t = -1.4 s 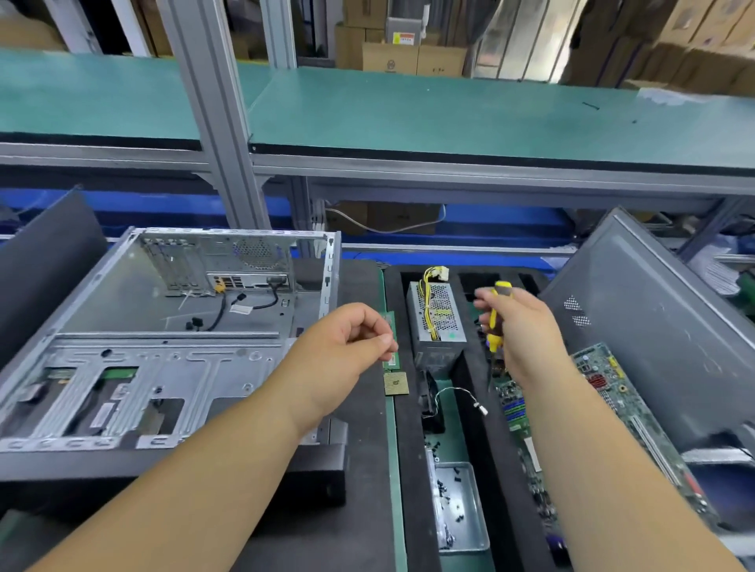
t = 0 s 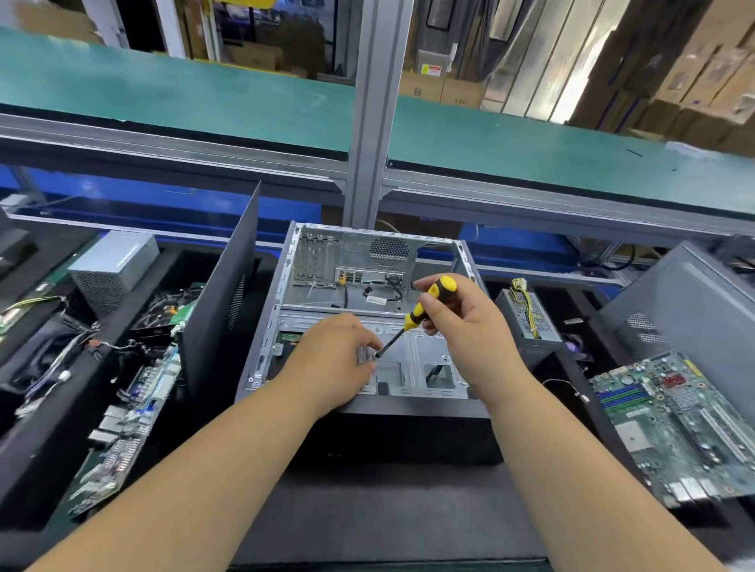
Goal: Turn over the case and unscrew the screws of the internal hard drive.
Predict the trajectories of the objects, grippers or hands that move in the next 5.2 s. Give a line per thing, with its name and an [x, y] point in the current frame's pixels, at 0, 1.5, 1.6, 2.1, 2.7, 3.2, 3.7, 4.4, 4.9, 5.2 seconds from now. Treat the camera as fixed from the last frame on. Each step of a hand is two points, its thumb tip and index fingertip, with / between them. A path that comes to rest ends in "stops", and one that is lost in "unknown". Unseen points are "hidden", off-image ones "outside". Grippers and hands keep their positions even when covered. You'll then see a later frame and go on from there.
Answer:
yellow and black screwdriver: [420, 311] [449, 293] [480, 290] [680, 317] [715, 326] [581, 277] [402, 274] [369, 303] [377, 304] [376, 303]
left hand: [379, 359]/[385, 343] [395, 339]/[395, 341] [412, 331]/[411, 337] [589, 370]/[592, 372] [626, 399]/[618, 400] [508, 322]/[509, 325] [326, 319]/[332, 316] [330, 358]/[337, 337] [343, 352]/[352, 342] [348, 353]/[354, 344]
right hand: [423, 295]/[416, 286] [458, 274]/[449, 267] [490, 273]/[482, 264] [705, 303]/[693, 297] [735, 314]/[721, 307] [595, 260]/[586, 253] [417, 253]/[408, 246] [374, 286]/[366, 284] [380, 286]/[373, 281] [378, 285]/[373, 281]

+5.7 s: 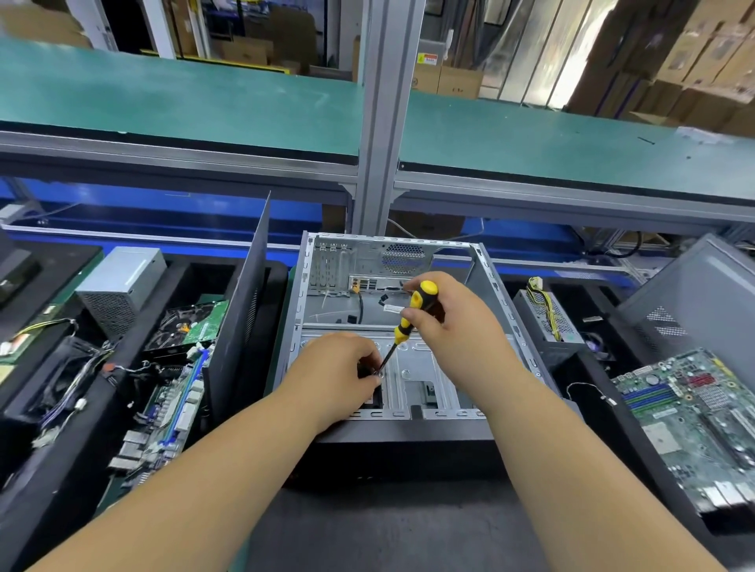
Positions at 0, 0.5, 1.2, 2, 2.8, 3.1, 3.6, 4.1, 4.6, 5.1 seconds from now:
yellow and black screwdriver: [407, 323] [397, 318] [385, 318] [388, 316] [393, 314] [388, 315] [396, 316] [394, 316] [390, 316] [383, 310]
left hand: [381, 373]/[381, 368] [380, 375]/[375, 369] [382, 350]/[382, 336] [392, 316]/[395, 299] [400, 325]/[393, 304] [406, 322]/[394, 304] [398, 333]/[401, 317] [389, 369]/[380, 341] [381, 378]/[377, 365] [384, 375]/[377, 363]
right hand: [406, 307]/[404, 293] [378, 295]/[380, 287] [392, 299]/[371, 277] [387, 287]/[380, 272] [381, 290]/[385, 259] [388, 294]/[381, 281] [404, 296]/[387, 289] [394, 287]/[389, 274] [391, 264]/[381, 276] [388, 256]/[364, 279]

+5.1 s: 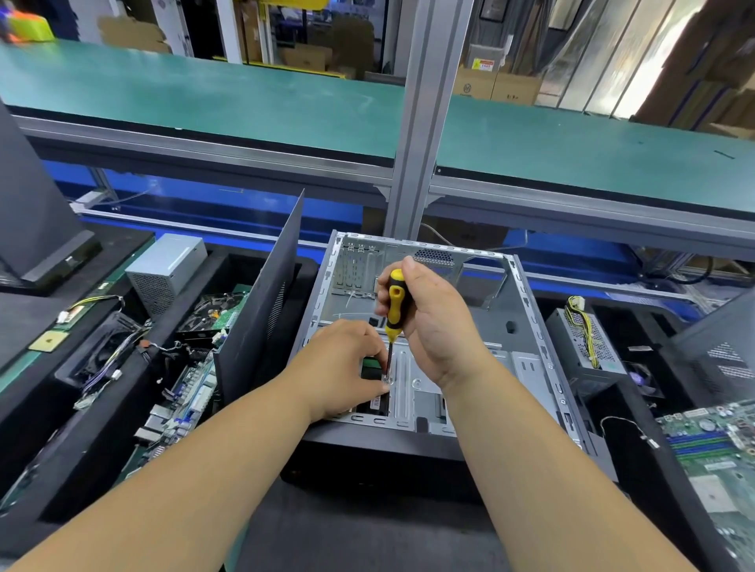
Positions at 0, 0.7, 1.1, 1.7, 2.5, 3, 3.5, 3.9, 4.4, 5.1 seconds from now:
right hand: [404, 259]/[377, 281] [402, 265]/[378, 281] [407, 257]/[385, 274] [404, 256]/[374, 286] [408, 263]/[384, 286] [409, 263]/[398, 291] [413, 261]/[384, 284] [408, 267]/[401, 290] [417, 264]/[382, 291] [412, 267]/[375, 297]

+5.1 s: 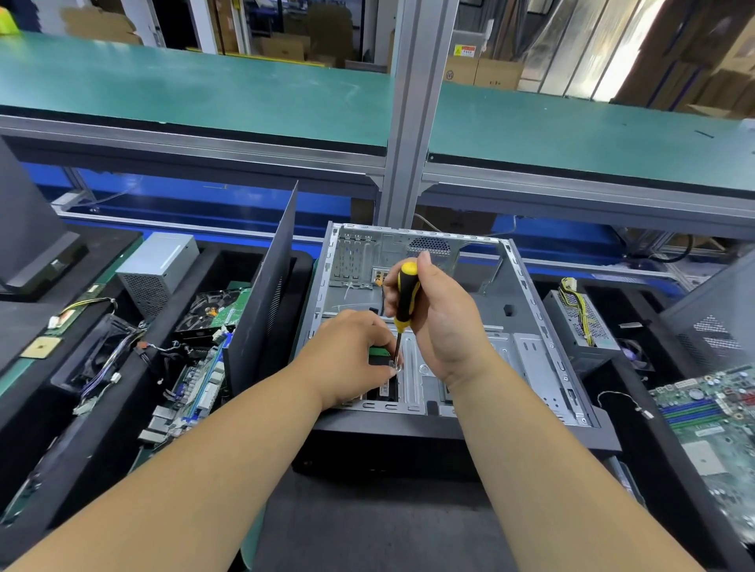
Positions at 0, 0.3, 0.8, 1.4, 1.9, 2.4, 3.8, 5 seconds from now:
yellow and black screwdriver: [405, 304] [409, 305] [417, 303] [431, 307] [417, 312] [409, 302] stops
left hand: [398, 365]/[400, 359] [400, 362]/[398, 356] [405, 359]/[399, 341] [396, 370]/[397, 355] stops
right hand: [418, 253]/[383, 284] [427, 251]/[383, 278] [445, 245]/[399, 276] [447, 256]/[428, 281] [420, 265]/[411, 284] [426, 247]/[386, 272] [429, 255]/[392, 267] [417, 261]/[402, 279]

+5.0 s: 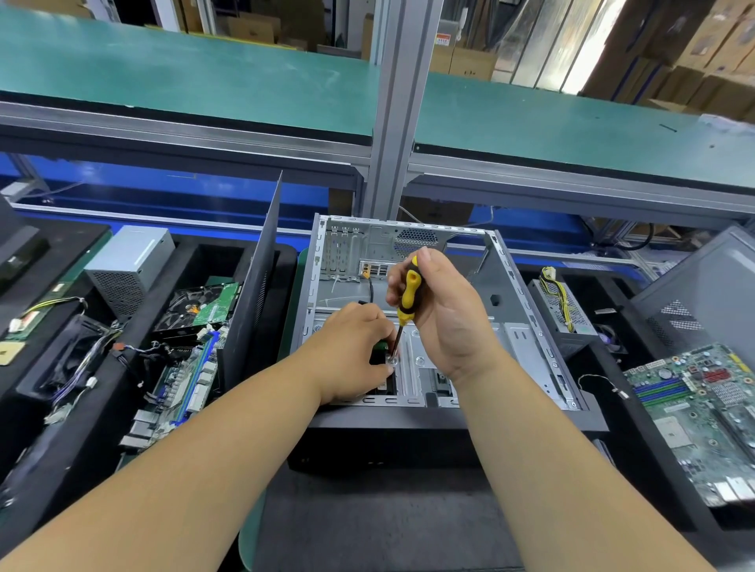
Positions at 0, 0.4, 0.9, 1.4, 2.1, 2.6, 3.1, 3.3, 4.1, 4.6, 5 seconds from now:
yellow and black screwdriver: [408, 300] [408, 297] [408, 302] [408, 298] [451, 291] [462, 290] [423, 298] [417, 300] [404, 300] stops
right hand: [417, 254]/[401, 272] [424, 246]/[382, 266] [410, 260]/[401, 272] [421, 251]/[390, 269] [463, 245]/[437, 258] [469, 249]/[455, 249] [427, 257]/[414, 263] [419, 262]/[407, 269] [411, 256]/[387, 268] [419, 250]/[390, 273] [414, 253]/[403, 270]

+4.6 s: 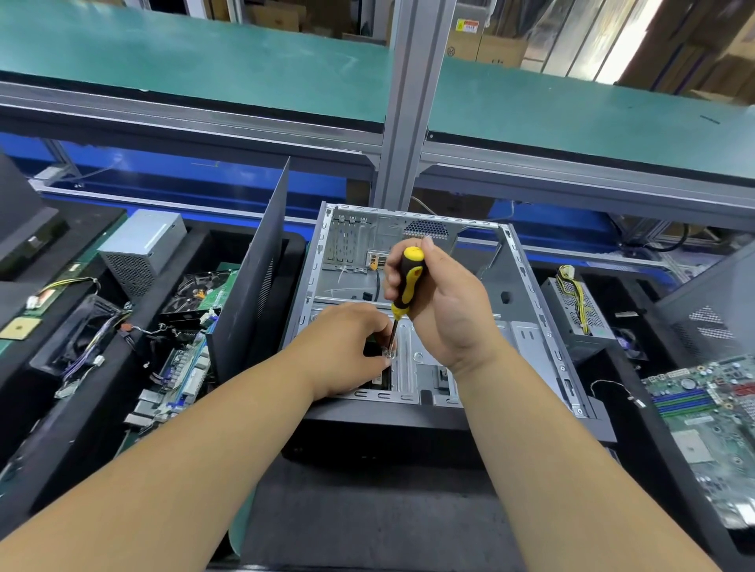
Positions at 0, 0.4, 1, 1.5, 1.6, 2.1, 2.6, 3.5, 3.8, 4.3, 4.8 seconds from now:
yellow and black screwdriver: [405, 292] [405, 292] [407, 293] [402, 290] [403, 291] [402, 291] [406, 289] [436, 278] [440, 280] [455, 287] [453, 294]
left hand: [393, 357]/[388, 351] [393, 356]/[386, 351] [392, 355]/[390, 346] [393, 354]/[385, 350] [392, 357]/[385, 352] [393, 356]/[385, 350] [393, 358]/[389, 352] [394, 344]/[398, 334] [394, 341]/[400, 319] [374, 341]/[383, 330] [382, 361]/[382, 350]
right hand: [418, 241]/[386, 263] [412, 244]/[400, 261] [417, 238]/[398, 250] [421, 235]/[377, 252] [423, 234]/[381, 247] [408, 248]/[395, 259] [422, 240]/[390, 251] [464, 225]/[423, 239] [453, 236]/[429, 237] [467, 241]/[445, 241] [464, 248]/[444, 248]

